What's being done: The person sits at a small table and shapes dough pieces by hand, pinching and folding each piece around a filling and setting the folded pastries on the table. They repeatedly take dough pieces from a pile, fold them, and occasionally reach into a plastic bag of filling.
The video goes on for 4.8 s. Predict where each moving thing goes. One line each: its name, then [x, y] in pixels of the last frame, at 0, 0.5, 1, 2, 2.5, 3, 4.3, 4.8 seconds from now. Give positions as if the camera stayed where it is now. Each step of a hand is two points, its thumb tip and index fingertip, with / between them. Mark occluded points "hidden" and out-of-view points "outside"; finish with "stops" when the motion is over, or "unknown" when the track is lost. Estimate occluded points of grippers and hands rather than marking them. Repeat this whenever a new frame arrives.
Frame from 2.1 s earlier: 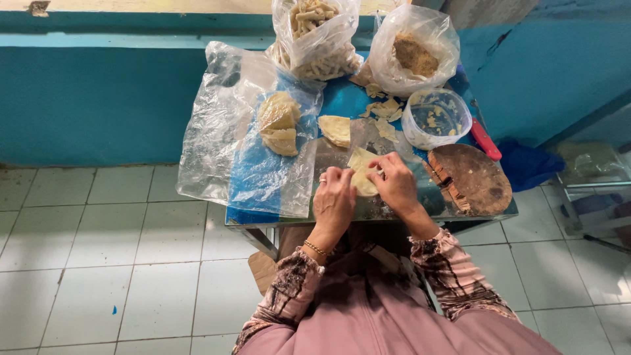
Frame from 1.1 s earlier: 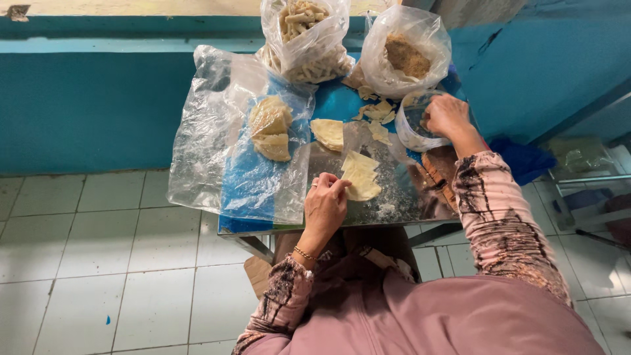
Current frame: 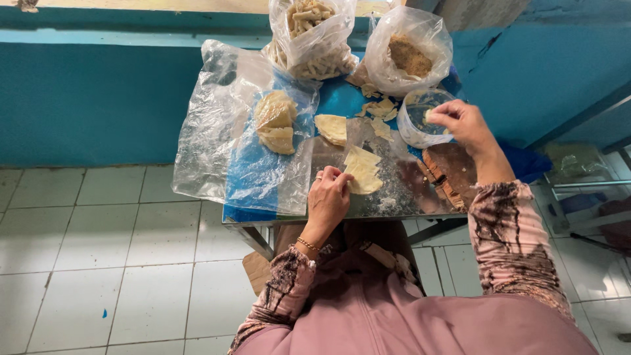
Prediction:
right hand: [431, 118]/[432, 116] [378, 181]/[360, 170] [381, 140]/[360, 133] [383, 136]/[364, 127] [419, 142]/[421, 135] [379, 185]/[363, 176] [430, 73]/[430, 61] [396, 75]/[405, 72]

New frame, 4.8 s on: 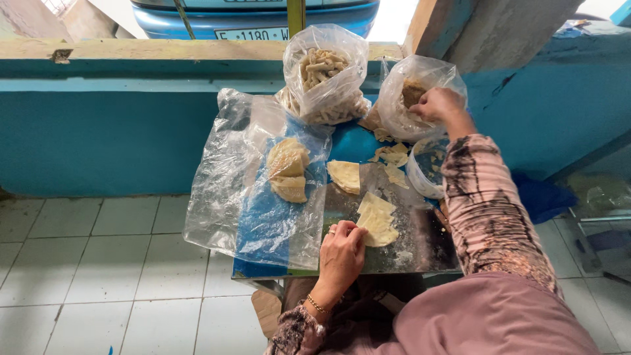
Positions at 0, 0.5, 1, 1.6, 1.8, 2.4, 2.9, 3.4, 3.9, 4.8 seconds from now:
small cream plastic spoon: hidden hidden [423, 125] [426, 117] [427, 115] [388, 204] [382, 218] [383, 217] [399, 180] hidden
left hand: [362, 240]/[364, 233] [363, 243]/[364, 237] [362, 246]/[365, 239] [361, 247]/[364, 240] [360, 246]/[363, 239] [353, 231]/[358, 224] [363, 232]/[373, 223] [365, 234]/[370, 222] [356, 235]/[358, 226] [358, 230]/[353, 228]
right hand: [408, 113]/[418, 110] [417, 145]/[402, 137] [447, 111]/[445, 103] [433, 117]/[424, 116] [443, 110]/[440, 111] [408, 199]/[406, 195] [395, 216]/[393, 212] [396, 216]/[395, 210] [418, 185]/[412, 186] [385, 229]/[391, 221]

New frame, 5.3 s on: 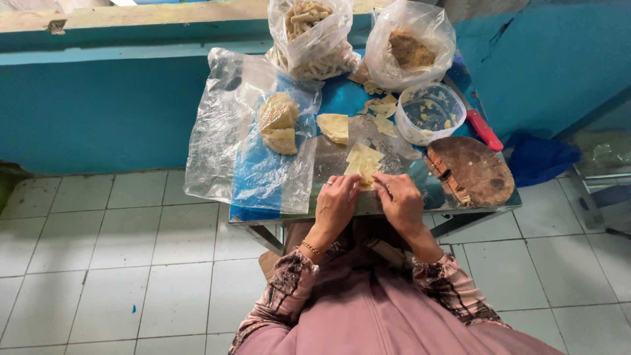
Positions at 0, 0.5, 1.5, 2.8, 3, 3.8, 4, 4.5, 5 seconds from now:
thin pale yellow pastry wrapper: [366, 179] [364, 182] [365, 188] [368, 194] [366, 190] [366, 186] [361, 130] hidden hidden
left hand: [358, 189]/[358, 179] [357, 190]/[364, 183] [367, 202]/[364, 199] [365, 200]/[365, 198] [364, 193]/[364, 194] [367, 182]/[363, 179] [356, 174]/[353, 168] [357, 185]/[354, 185] [356, 188]/[354, 188]
right hand: [375, 184]/[375, 172] [370, 191]/[369, 179] [369, 194]/[371, 190] [372, 191]/[373, 189] [373, 197]/[372, 188] [373, 192]/[373, 178] [374, 134]/[376, 132] outside [424, 83]/[432, 76]

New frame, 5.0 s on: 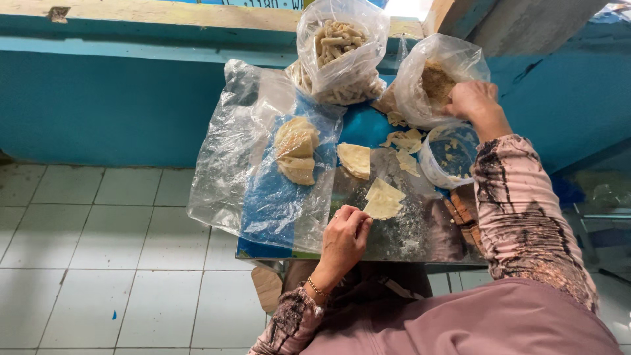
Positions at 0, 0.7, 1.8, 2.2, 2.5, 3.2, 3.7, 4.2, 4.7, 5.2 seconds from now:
small cream plastic spoon: hidden [450, 98] [389, 188] [393, 188] [397, 185] hidden hidden hidden hidden hidden
thin pale yellow pastry wrapper: [383, 206] [383, 206] [383, 206] [383, 206] [383, 206] [383, 206] [383, 205] [383, 208] [383, 212] [379, 232]
left hand: [369, 220]/[366, 220] [369, 217]/[366, 215] [367, 205]/[378, 194] [371, 208]/[382, 192] [370, 206]/[376, 194] [365, 204]/[359, 202] [369, 195]/[361, 193] [368, 203]/[368, 201] [368, 202]/[370, 198] [369, 223]/[368, 224]
right hand: [443, 111]/[450, 105] [471, 94]/[467, 98] [405, 186]/[403, 182] [409, 186]/[407, 181] [417, 181]/[416, 177] [427, 108]/[429, 105] [389, 196]/[394, 192] [383, 208]/[384, 194] [381, 206]/[378, 200] [378, 228]/[379, 222]

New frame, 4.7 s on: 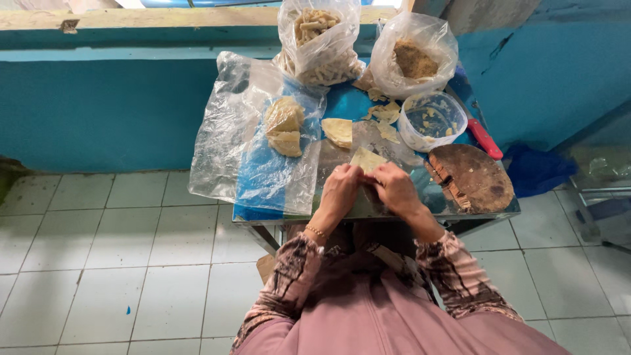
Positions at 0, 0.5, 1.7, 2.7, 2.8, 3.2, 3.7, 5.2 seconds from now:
thin pale yellow pastry wrapper: [367, 177] [363, 192] [364, 194] [363, 187] [361, 184] [364, 131] hidden hidden
left hand: [358, 178]/[360, 175] [359, 196]/[359, 197] [361, 197]/[358, 196] [358, 189]/[359, 188] [356, 192]/[358, 181] [359, 171]/[352, 162] [359, 172]/[351, 169] [355, 191]/[354, 188]
right hand: [371, 181]/[367, 176] [368, 201]/[370, 195] [366, 205]/[368, 197] [373, 203]/[368, 187] [369, 203]/[367, 184] [372, 140]/[373, 137] [374, 64]/[377, 66] [417, 83]/[429, 73]

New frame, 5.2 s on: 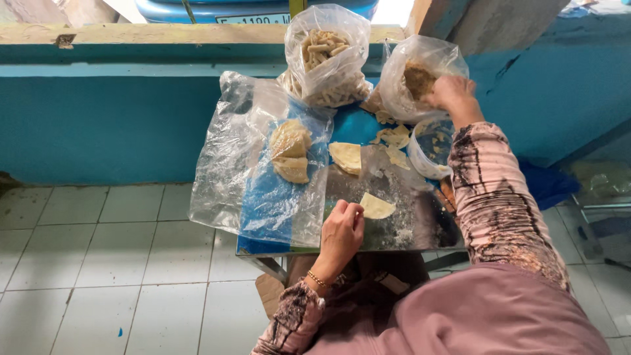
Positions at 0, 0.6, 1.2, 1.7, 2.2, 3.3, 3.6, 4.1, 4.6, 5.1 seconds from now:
small cream plastic spoon: hidden [430, 95] [389, 186] [375, 198] [406, 144] [429, 93] stops
left hand: [362, 215]/[360, 212] [363, 219]/[361, 216] [358, 204]/[361, 197] [362, 209]/[368, 204] [360, 211]/[363, 201] [359, 210]/[359, 198] [358, 210]/[359, 200] [360, 210]/[358, 205] stops
right hand: [422, 101]/[434, 91] [444, 85]/[440, 84] [405, 180]/[399, 179] [401, 203]/[388, 192] [434, 150]/[424, 144] [440, 136]/[428, 137] [397, 172]/[383, 171] [395, 193]/[377, 191] [393, 187]/[373, 181] [396, 199]/[379, 195]

